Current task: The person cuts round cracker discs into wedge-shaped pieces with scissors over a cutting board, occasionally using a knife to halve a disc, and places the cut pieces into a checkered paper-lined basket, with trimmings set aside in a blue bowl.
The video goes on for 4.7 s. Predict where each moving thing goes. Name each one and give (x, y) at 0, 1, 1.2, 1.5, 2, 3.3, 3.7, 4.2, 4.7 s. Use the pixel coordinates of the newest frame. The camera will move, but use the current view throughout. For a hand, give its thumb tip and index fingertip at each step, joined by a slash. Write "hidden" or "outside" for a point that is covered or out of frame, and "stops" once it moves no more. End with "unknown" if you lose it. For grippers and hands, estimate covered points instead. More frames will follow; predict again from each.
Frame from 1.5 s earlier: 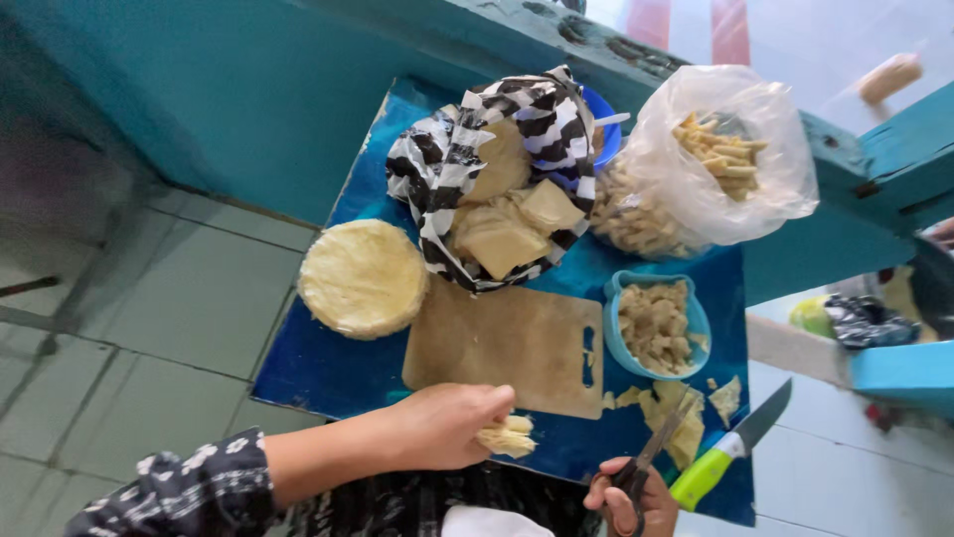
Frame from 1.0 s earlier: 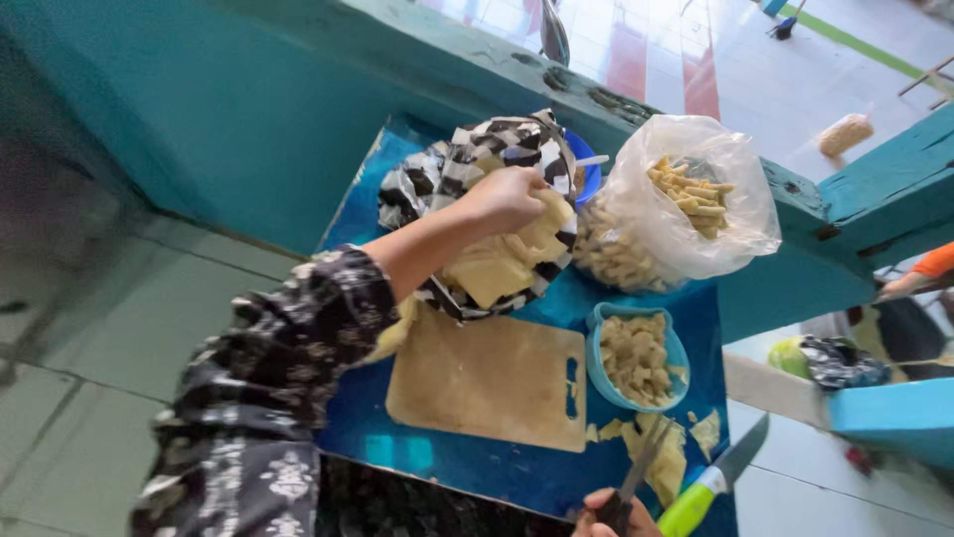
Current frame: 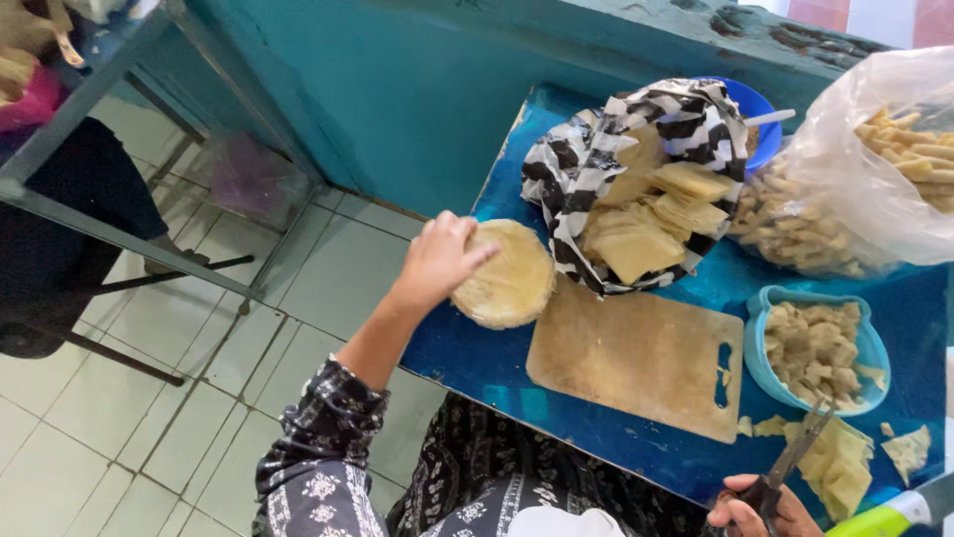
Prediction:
stack of round cracker discs: (502, 273) (499, 286) (557, 355) (653, 352) (617, 361) (648, 368) stops
single thin round cracker sheet: hidden hidden (568, 282) (568, 282) (568, 282) (506, 282) (504, 282) (502, 280) (509, 286)
black-handled scissors: (772, 482) outside outside outside (866, 441) stops
green-handled knife: (909, 507) (909, 507) (909, 507) (909, 507) (909, 507) outside (810, 464) (784, 475) (714, 484)
left hand: (500, 247)/(477, 229) (488, 294)/(493, 251) (539, 346)/(552, 299) (641, 341)/(640, 295) (605, 335)/(600, 300) (477, 270)/(467, 258) (480, 261)/(474, 250) (488, 243)/(486, 231) (490, 250)/(491, 234)
right hand: (730, 491)/(729, 467) outside outside (863, 518)/outside (843, 468)/(864, 466) outside (755, 470)/(765, 425) (737, 472)/(749, 430) (680, 484)/(696, 442)

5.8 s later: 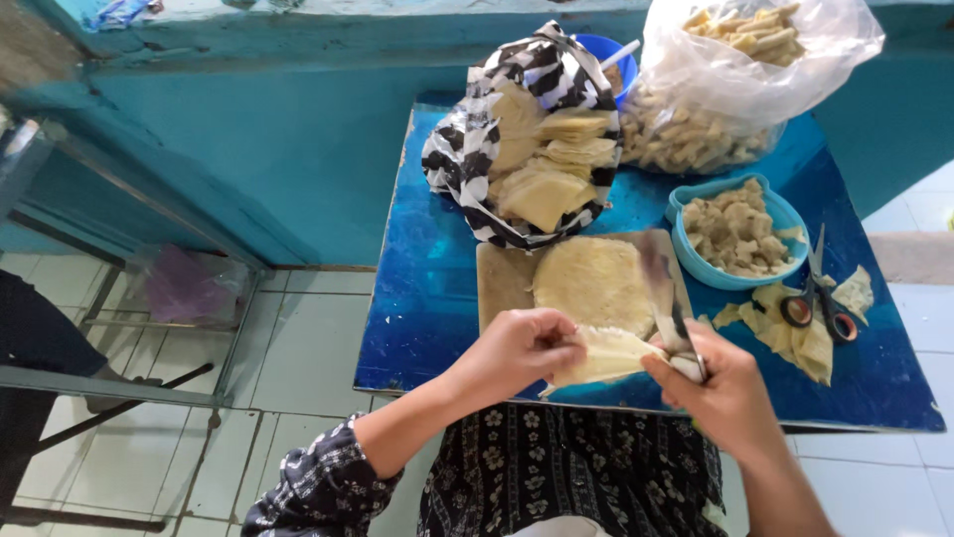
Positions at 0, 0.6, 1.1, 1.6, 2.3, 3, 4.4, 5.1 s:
single thin round cracker sheet: (599, 355) (598, 289) (601, 295) (597, 298) (597, 298) hidden hidden hidden
green-handled knife: (683, 340) (649, 246) (677, 311) (641, 328) (647, 321) (624, 341) (628, 379) (626, 369)
left hand: (581, 354)/(578, 349) (577, 246)/(573, 235) (567, 278)/(574, 252) (546, 262)/(564, 229) (565, 239)/(578, 193) (584, 348)/(575, 284) (606, 358)/(589, 296) (585, 313)/(579, 258)
right hand: (650, 364)/(654, 358) (636, 273)/(653, 277) (659, 331)/(663, 285) (637, 347)/(633, 284) (635, 332)/(631, 285) (621, 361)/(623, 303) (628, 438)/(635, 366) (631, 434)/(632, 362)

